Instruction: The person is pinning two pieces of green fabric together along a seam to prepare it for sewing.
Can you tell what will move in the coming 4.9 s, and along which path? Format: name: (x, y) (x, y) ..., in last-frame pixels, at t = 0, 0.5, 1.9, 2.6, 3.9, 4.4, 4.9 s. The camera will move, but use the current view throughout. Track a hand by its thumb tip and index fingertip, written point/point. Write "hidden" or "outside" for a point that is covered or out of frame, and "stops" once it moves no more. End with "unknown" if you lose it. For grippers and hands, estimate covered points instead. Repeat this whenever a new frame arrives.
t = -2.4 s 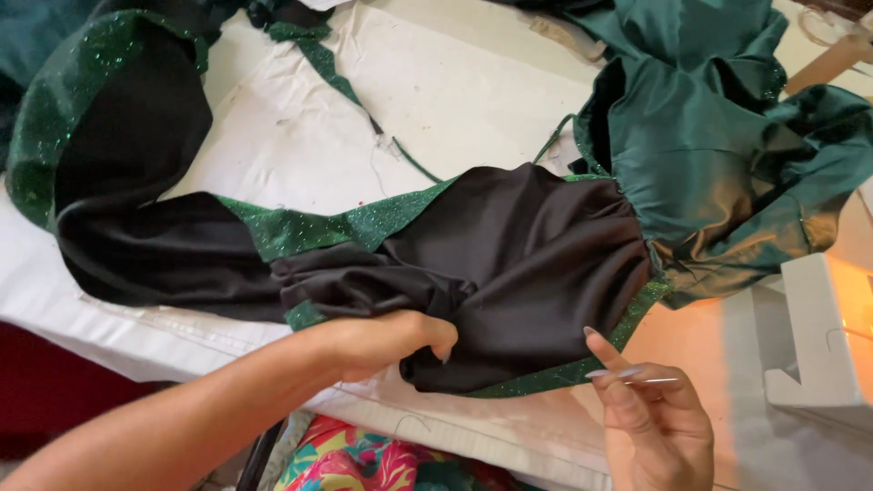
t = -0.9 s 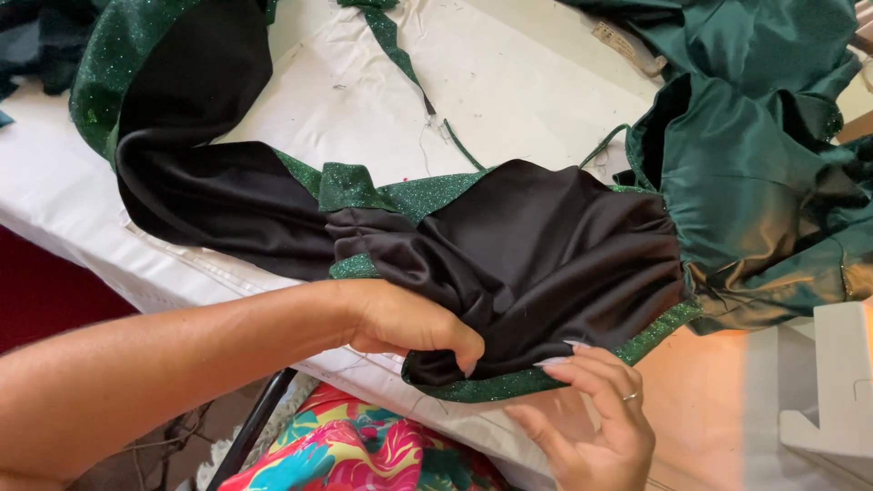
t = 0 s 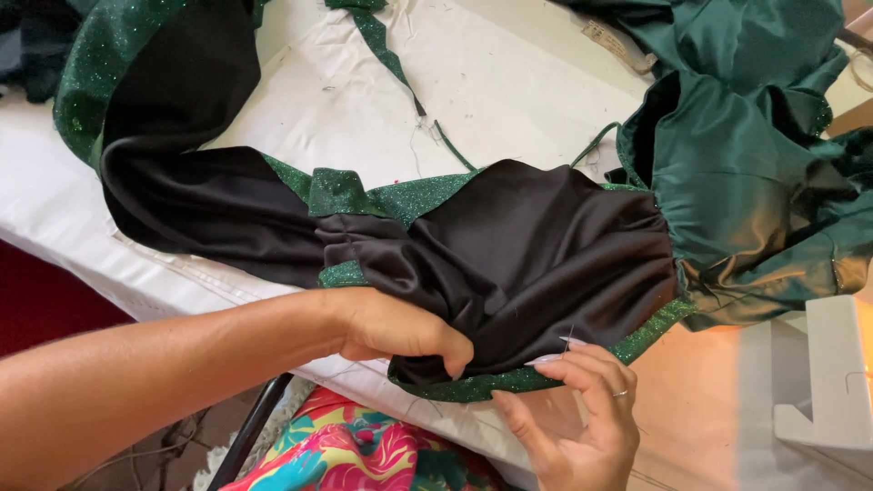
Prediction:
green satin and glitter garment with black lining: (494, 269) (491, 268) (510, 261) (515, 260) (514, 262) (506, 266) (502, 262)
thin silver sewing needle: (569, 341) (607, 337) (655, 354) (656, 355) hidden hidden (565, 371)
left hand: (463, 369)/(468, 367) (486, 392)/(492, 351) (553, 366)/(529, 397) (553, 384)/(538, 378) (562, 382)/(554, 324) (535, 398)/(531, 352) (521, 384)/(515, 338)
right hand: (501, 389)/(543, 368) (551, 394)/(576, 370) (594, 378)/(628, 373) (600, 378)/(629, 369) (644, 401)/(621, 380) (645, 401)/(640, 398) (597, 360)/(584, 361)

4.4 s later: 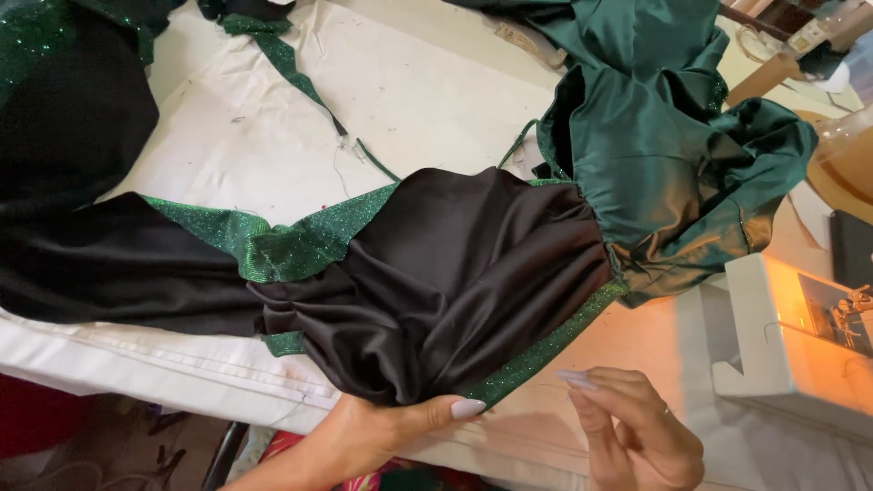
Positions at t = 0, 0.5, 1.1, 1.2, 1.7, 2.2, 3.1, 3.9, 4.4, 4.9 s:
green satin and glitter garment with black lining: (431, 277) (427, 273) (425, 272) (424, 271) (415, 275) (415, 275) (415, 275) (410, 277) (415, 277) (420, 277)
thin silver sewing needle: hidden (499, 372) (489, 374) (487, 374) (479, 375) (475, 366) stops
left hand: (472, 405)/(468, 357) (458, 392)/(452, 345) (443, 383)/(451, 335) (443, 379)/(456, 328) (437, 390)/(445, 324) (430, 387)/(443, 327) (426, 385)/(443, 327) (426, 382)/(449, 326) (427, 384)/(448, 332) (427, 379)/(437, 342)
right hand: (577, 387)/(573, 384) (527, 356)/(514, 359) (509, 405)/(501, 402) (508, 406)/(500, 408) (511, 362)/(495, 364) (509, 346)/(488, 354) (504, 349)/(486, 350) (501, 347)/(488, 350) (504, 351)/(486, 355) (495, 357)/(487, 354)

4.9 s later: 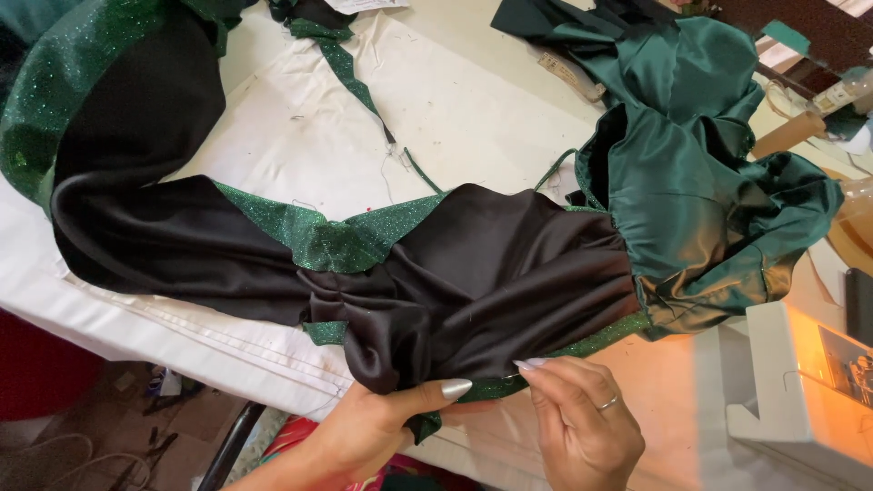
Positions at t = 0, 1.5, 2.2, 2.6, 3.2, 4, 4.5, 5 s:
thin silver sewing needle: (510, 378) (502, 379) (486, 391) hidden hidden hidden hidden hidden
left hand: (465, 386)/(472, 351) (469, 372)/(477, 327) (473, 383)/(476, 334) (473, 383)/(481, 335) stops
right hand: (532, 372)/(526, 368) (523, 374)/(517, 368) (494, 404)/(480, 402) (498, 409)/(485, 406) (486, 449)/(473, 443) (540, 401)/(539, 396) (514, 375)/(520, 359) (611, 357)/(604, 346)

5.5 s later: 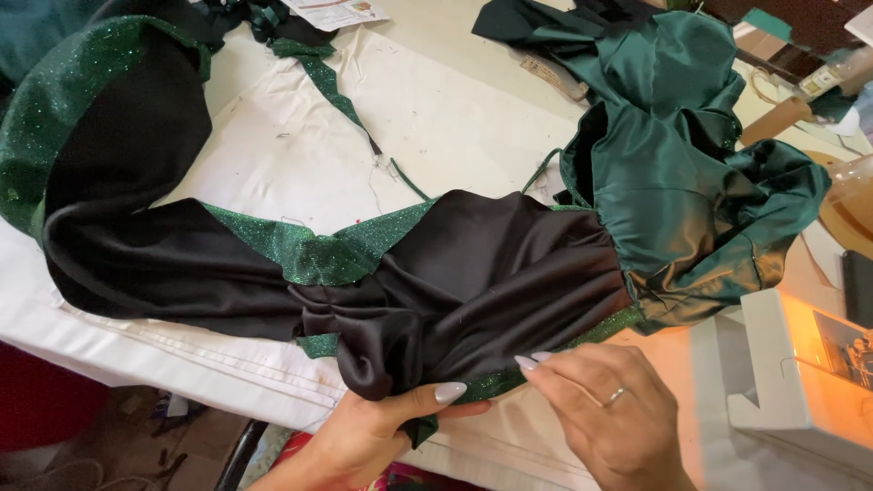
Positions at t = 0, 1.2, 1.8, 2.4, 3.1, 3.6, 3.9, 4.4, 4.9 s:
left hand: (457, 386)/(478, 346) (455, 388)/(477, 340) (456, 385)/(475, 332) (456, 384)/(475, 339) (462, 381)/(474, 333) (465, 382)/(470, 330) stops
right hand: (546, 379)/(530, 364) (543, 363)/(518, 354) (526, 366)/(512, 358) (517, 372)/(511, 361) (528, 378)/(511, 363) (524, 377)/(511, 366) (517, 380)/(509, 365) (522, 373)/(507, 362) (534, 375)/(507, 361)

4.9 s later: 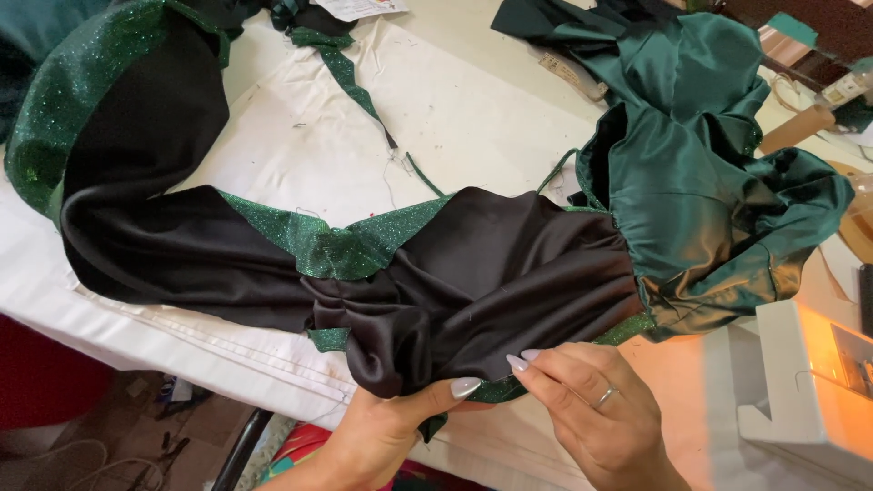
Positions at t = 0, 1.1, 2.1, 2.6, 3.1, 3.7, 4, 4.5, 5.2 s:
thin silver sewing needle: (506, 378) hidden hidden hidden hidden hidden (508, 378) (511, 377) (514, 338)
left hand: (477, 382)/(480, 325) (475, 382)/(479, 333) (475, 384)/(479, 332) (479, 390)/(472, 330) (468, 400)/(452, 391) (488, 387)/(493, 332) (450, 415)/(476, 370) (440, 404)/(473, 363) (482, 336)/(507, 308)
right hand: (548, 377)/(520, 362) (525, 405)/(516, 388) (518, 391)/(524, 386) (521, 460)/(552, 433) (468, 402)/(547, 404) (520, 406)/(550, 353) (534, 378)/(538, 357) (553, 380)/(557, 348) (552, 349)/(536, 314)

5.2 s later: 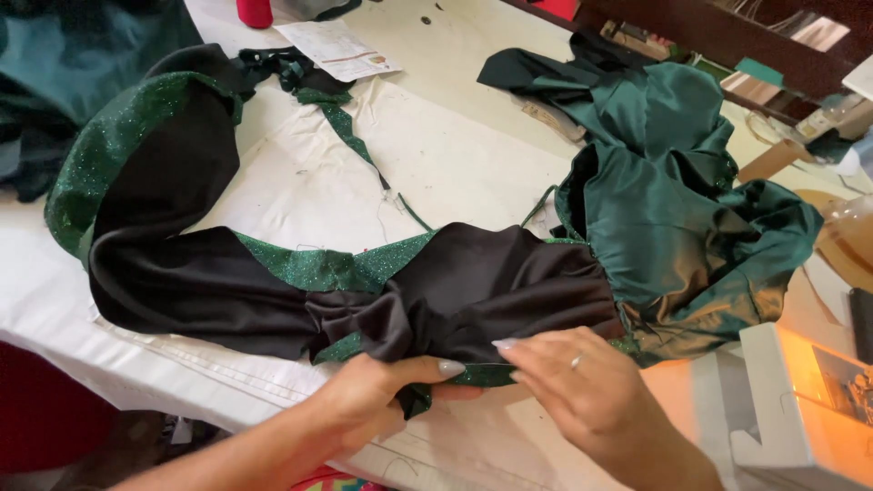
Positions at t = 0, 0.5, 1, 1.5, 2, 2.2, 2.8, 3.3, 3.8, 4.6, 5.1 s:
green satin and glitter garment with black lining: (447, 306) (462, 247) (454, 232) (451, 229) (453, 230) (451, 228) (451, 228) (451, 228) (452, 229) (451, 228) (446, 223)
thin silver sewing needle: (488, 364) (525, 289) (524, 272) (502, 275) (500, 279) (497, 278) (496, 279) (498, 276) (497, 276) (497, 277) (495, 270)
left hand: (460, 363)/(485, 337) (471, 275)/(492, 279) (460, 259)/(487, 257) (460, 258)/(484, 267) (460, 258)/(481, 266) (460, 256)/(485, 266) (461, 255)/(485, 265) (461, 256)/(482, 274) (461, 257)/(483, 274) (462, 256)/(483, 271) (462, 249)/(485, 258)
right hand: (524, 374)/(507, 340) (557, 298)/(544, 279) (548, 273)/(540, 258) (523, 285)/(516, 275) (524, 288)/(516, 273) (521, 284)/(513, 269) (517, 285)/(510, 273) (519, 285)/(512, 277) (518, 284)/(510, 276) (517, 284)/(511, 276) (517, 278)/(509, 268)

